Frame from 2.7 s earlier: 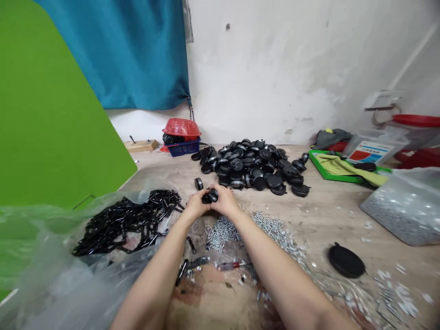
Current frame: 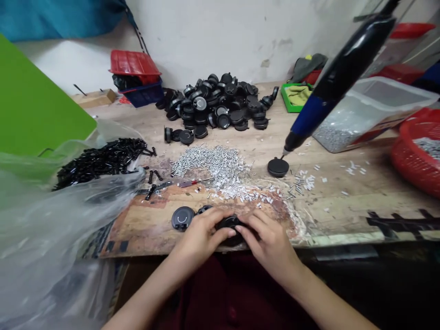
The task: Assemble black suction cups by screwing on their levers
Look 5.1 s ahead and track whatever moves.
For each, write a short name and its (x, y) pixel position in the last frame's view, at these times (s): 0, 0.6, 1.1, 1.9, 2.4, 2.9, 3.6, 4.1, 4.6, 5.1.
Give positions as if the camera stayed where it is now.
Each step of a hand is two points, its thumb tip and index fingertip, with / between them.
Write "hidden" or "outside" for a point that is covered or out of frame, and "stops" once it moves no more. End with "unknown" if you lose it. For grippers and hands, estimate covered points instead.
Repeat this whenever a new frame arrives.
black plastic lever: hidden hidden hidden hidden (164, 184) (180, 180) (179, 190) (194, 195) (209, 199) (215, 203)
left hand: (233, 231)/(236, 215) (234, 221)/(237, 215) (152, 183)/(151, 184) (154, 184)/(148, 189) (175, 186)/(170, 187) (190, 183)/(186, 184) (188, 191)/(185, 192) (202, 198)/(199, 198) (216, 201)/(214, 194) (222, 205)/(222, 199)
right hand: (242, 226)/(236, 223) (239, 220)/(233, 220) (229, 191)/(227, 193) (234, 177)/(229, 177) (253, 179)/(248, 180) (241, 165)/(234, 159) (235, 163)/(228, 165) (265, 188)/(257, 188) (251, 200)/(249, 205) (250, 196)/(247, 200)

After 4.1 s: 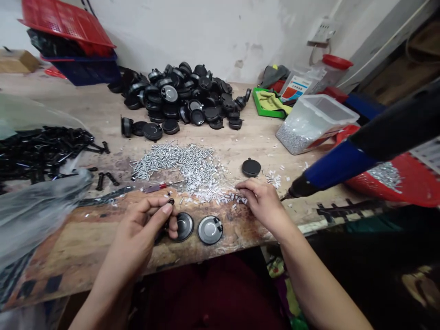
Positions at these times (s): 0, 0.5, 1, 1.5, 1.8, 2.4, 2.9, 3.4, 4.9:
black suction cup: (210, 229) (210, 229) (210, 229) (210, 229) (210, 229) (210, 229) (210, 229) (212, 232) (217, 235)
black plastic lever: (164, 204) (182, 208) (190, 211) (197, 212) (198, 215) (207, 224) (211, 221) stops
left hand: (174, 207)/(171, 207) (192, 209)/(189, 200) (198, 213)/(198, 206) (205, 218)/(200, 208) (202, 218)/(200, 211) (209, 227)/(209, 217) (206, 228)/(215, 217) (214, 229)/(218, 226) (213, 226)/(215, 225)
right hand: (242, 190)/(234, 191) (228, 202)/(226, 207) (227, 199)/(224, 203) (210, 212)/(208, 212) (213, 213)/(213, 210) (220, 223)/(225, 200) (220, 218)/(217, 200) (222, 228)/(214, 218) (215, 265)/(225, 211)

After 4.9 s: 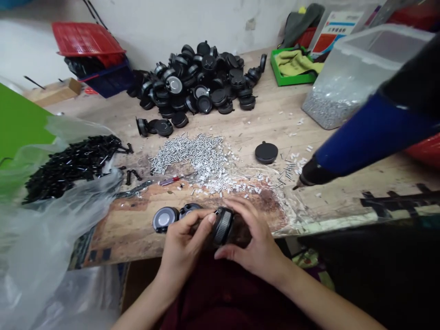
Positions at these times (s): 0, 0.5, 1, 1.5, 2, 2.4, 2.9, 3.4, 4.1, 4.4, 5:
black suction cup: (223, 226) (215, 236) (211, 232) (191, 214) (194, 202) (206, 187) (208, 188) (207, 190) (208, 190) (203, 196) (203, 205)
black plastic lever: (214, 216) hidden hidden hidden (191, 201) (212, 179) (213, 187) (213, 186) (218, 194) (214, 201) (214, 212)
left hand: (215, 219)/(218, 217) (206, 228)/(212, 225) (200, 225)/(205, 224) (185, 220)/(185, 209) (185, 210)/(191, 198) (182, 169)/(186, 171) (185, 166)/(190, 168) (191, 169)/(191, 172) (197, 175)/(199, 173) (201, 189)/(206, 186) (201, 199)/(202, 199)
right hand: (215, 257)/(225, 203) (210, 259)/(207, 216) (204, 266)/(202, 212) (190, 219)/(184, 197) (201, 199)/(194, 185) (211, 184)/(209, 172) (214, 184)/(211, 175) (214, 187)/(213, 176) (217, 189)/(214, 177) (217, 192)/(210, 178) (217, 199)/(206, 187)

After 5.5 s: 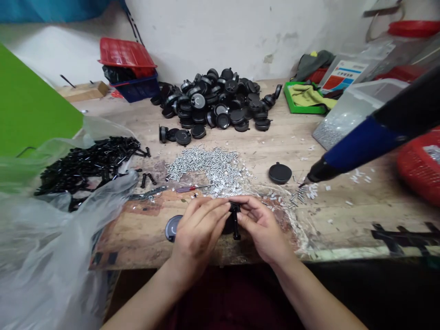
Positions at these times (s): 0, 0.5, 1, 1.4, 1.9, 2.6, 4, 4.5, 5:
black suction cup: (229, 220) (229, 219) (186, 217) (146, 206) (147, 208) (184, 216) (224, 227) stops
black plastic lever: (235, 225) (238, 222) (194, 200) (143, 201) (156, 202) (177, 203) (221, 214) stops
blue and black electric screwdriver: (357, 147) (357, 147) (357, 147) (357, 147) (357, 147) (357, 147) hidden (348, 299) hidden
left hand: (224, 217)/(232, 208) (230, 231)/(236, 208) (198, 217)/(188, 193) (148, 203)/(152, 198) (148, 206)/(154, 196) (197, 219)/(189, 196) (237, 228)/(233, 223) (238, 229)/(232, 220) (240, 228)/(231, 225)
right hand: (233, 215)/(230, 200) (237, 213)/(235, 200) (191, 209)/(192, 200) (174, 178)/(175, 184) (168, 180)/(159, 185) (191, 204)/(186, 197) unknown

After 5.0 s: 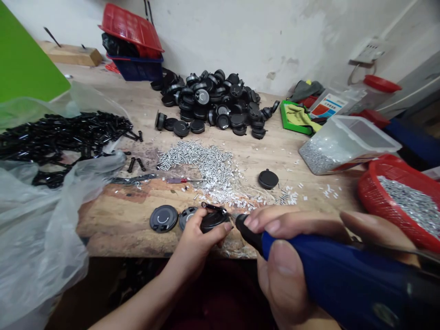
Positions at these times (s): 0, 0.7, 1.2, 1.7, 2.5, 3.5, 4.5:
black suction cup: (214, 221) (220, 255) (218, 271) (118, 214) (127, 206) stops
black plastic lever: (212, 207) (227, 240) (225, 254) (110, 202) (122, 202) stops
black plastic lever: hidden hidden hidden (138, 164) (138, 164) (138, 154) (177, 195)
blue and black electric screwdriver: (330, 268) (303, 263) (334, 206) (310, 157) stops
left hand: (231, 221)/(221, 219) (239, 268)/(230, 258) (233, 290)/(231, 265) (136, 213)/(129, 199) (120, 175)/(126, 174) (144, 159)/(143, 153) (179, 197)/(178, 192)
right hand: (273, 242)/(358, 207) (270, 274)/(281, 235) (300, 214)/(320, 165) (186, 239)/(181, 225) (191, 178)/(187, 179) (192, 183)/(190, 187) (188, 190)/(188, 191)

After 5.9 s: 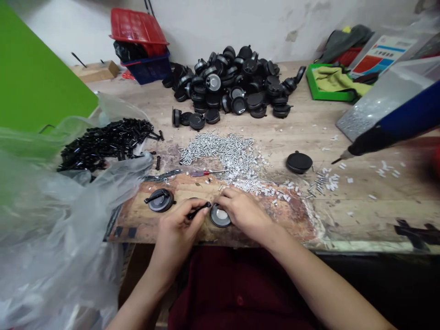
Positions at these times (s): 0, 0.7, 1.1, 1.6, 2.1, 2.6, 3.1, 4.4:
black suction cup: (221, 214) (228, 215) (228, 215) (228, 213) (238, 225) (238, 228) (226, 203) (229, 203)
black plastic lever: (199, 210) (234, 210) (235, 210) (236, 207) (233, 214) (232, 216) (228, 199) (239, 196)
left hand: (207, 211)/(207, 204) (232, 215)/(235, 211) (230, 221)/(235, 211) (228, 219)/(234, 216) (229, 221)/(233, 210) (229, 222)/(232, 213) (222, 213)/(228, 200) (224, 162)/(224, 166)
right hand: (220, 206)/(212, 205) (234, 216)/(229, 207) (235, 214)/(231, 209) (238, 214)/(233, 205) (226, 244)/(232, 205) (228, 247)/(231, 210) (233, 207)/(229, 187) (237, 203)/(234, 188)

